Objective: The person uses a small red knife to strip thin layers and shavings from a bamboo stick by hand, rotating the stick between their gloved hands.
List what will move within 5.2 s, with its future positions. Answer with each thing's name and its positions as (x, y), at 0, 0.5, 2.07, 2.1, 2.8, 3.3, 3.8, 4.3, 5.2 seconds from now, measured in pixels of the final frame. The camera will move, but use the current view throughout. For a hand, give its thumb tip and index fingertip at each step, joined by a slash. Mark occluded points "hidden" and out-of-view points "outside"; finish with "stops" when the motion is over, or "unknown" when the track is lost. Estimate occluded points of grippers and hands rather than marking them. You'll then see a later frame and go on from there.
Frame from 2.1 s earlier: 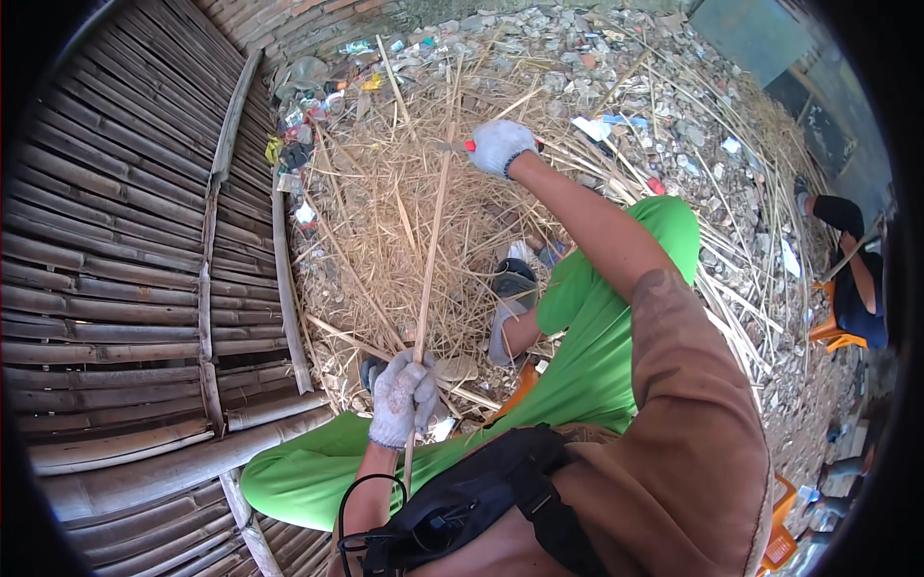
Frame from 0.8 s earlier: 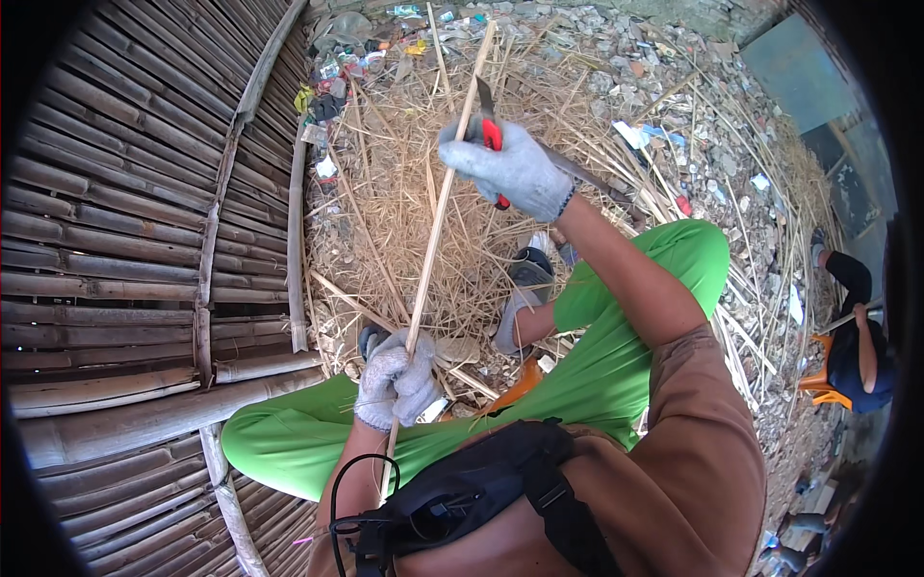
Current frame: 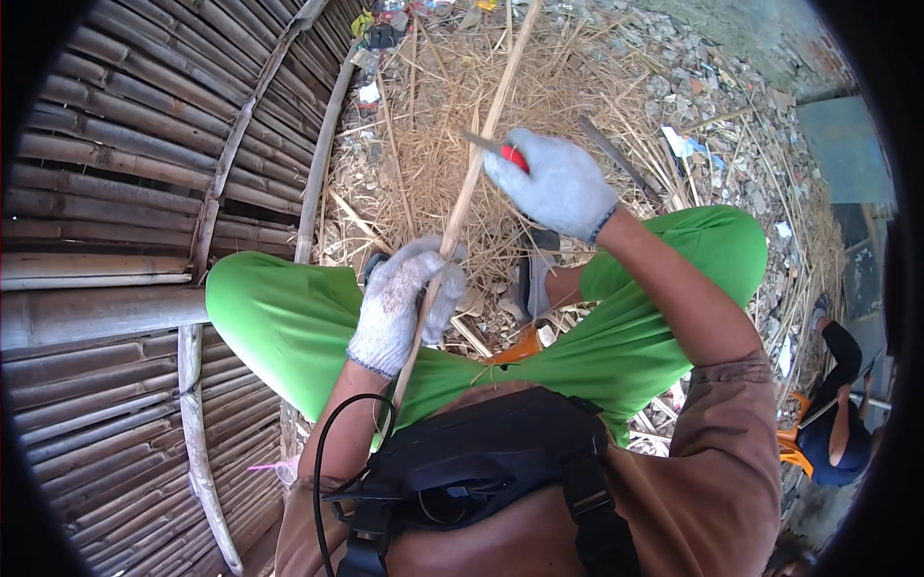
bamboo stick: (465, 199) (423, 232) (467, 231) (461, 235) (455, 234) (478, 237) (470, 237) (474, 236) (506, 220)
small red-handled knife: (511, 154) (456, 201) (519, 166) (505, 179) (469, 246) (549, 140) (512, 181) (504, 189) (619, 104)
left hand: (433, 253)/(458, 252) (417, 256)/(431, 261) (444, 286)/(453, 293) (443, 281)/(451, 289) (444, 277)/(448, 282) (455, 296)/(459, 302) (451, 296)/(452, 299) (453, 299)/(449, 303) (456, 317)/(453, 321)
right hand: (492, 161)/(523, 166) (450, 205)/(470, 207) (522, 167)/(535, 172) (504, 184)/(520, 188) (474, 254)/(486, 253) (543, 148)/(551, 156) (515, 188)/(525, 192) (504, 195)/(520, 201) (619, 108)/(624, 115)

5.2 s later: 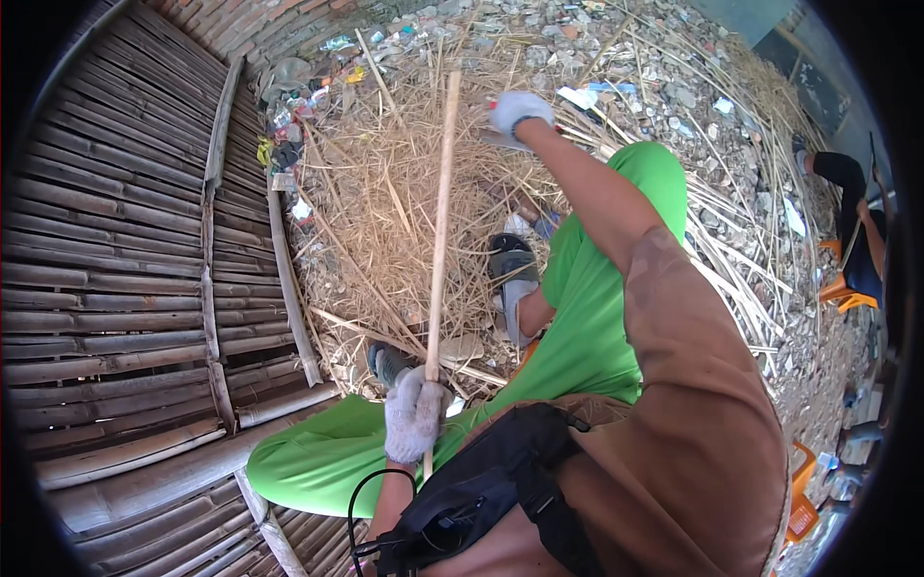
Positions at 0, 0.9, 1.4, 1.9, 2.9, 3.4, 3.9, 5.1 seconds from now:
bamboo stick: (437, 274) (391, 321) (395, 320) (409, 320) (394, 309) (389, 322) (431, 303) (442, 273)
small red-handled knife: (494, 104) (411, 322) (408, 260) (422, 254) (456, 152) (409, 318) (434, 185) (508, 114)
left hand: (433, 377)/(438, 379) (399, 349)/(411, 350) (402, 351)/(409, 343) (414, 355)/(414, 343) (400, 350)/(412, 347) (399, 351)/(406, 349) (439, 361)/(444, 358) (442, 389)/(440, 377)
right hand: (494, 109)/(505, 110) (411, 323)/(426, 314) (410, 265)/(425, 263) (424, 264)/(434, 257) (451, 158)/(464, 156) (414, 318)/(425, 308) (436, 189)/(449, 184) (507, 119)/(517, 117)

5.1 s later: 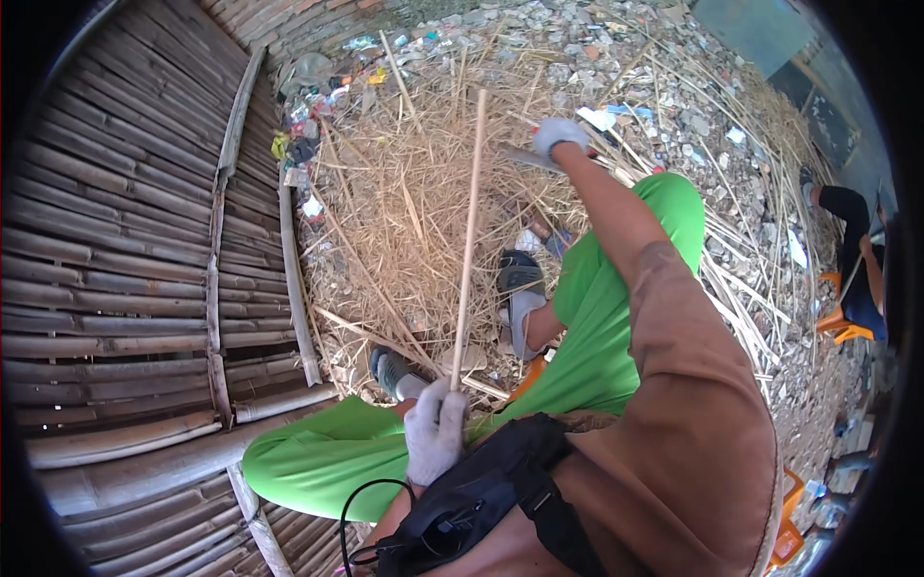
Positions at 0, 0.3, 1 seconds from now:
bamboo stick: (465, 281) (416, 319) (415, 333)
small red-handled knife: (537, 130) (477, 170) (431, 289)
left hand: (455, 397)/(453, 385) (423, 363)/(434, 361) (422, 363)/(434, 375)
right hand: (536, 135)/(545, 133) (467, 176)/(484, 178) (435, 297)/(450, 290)

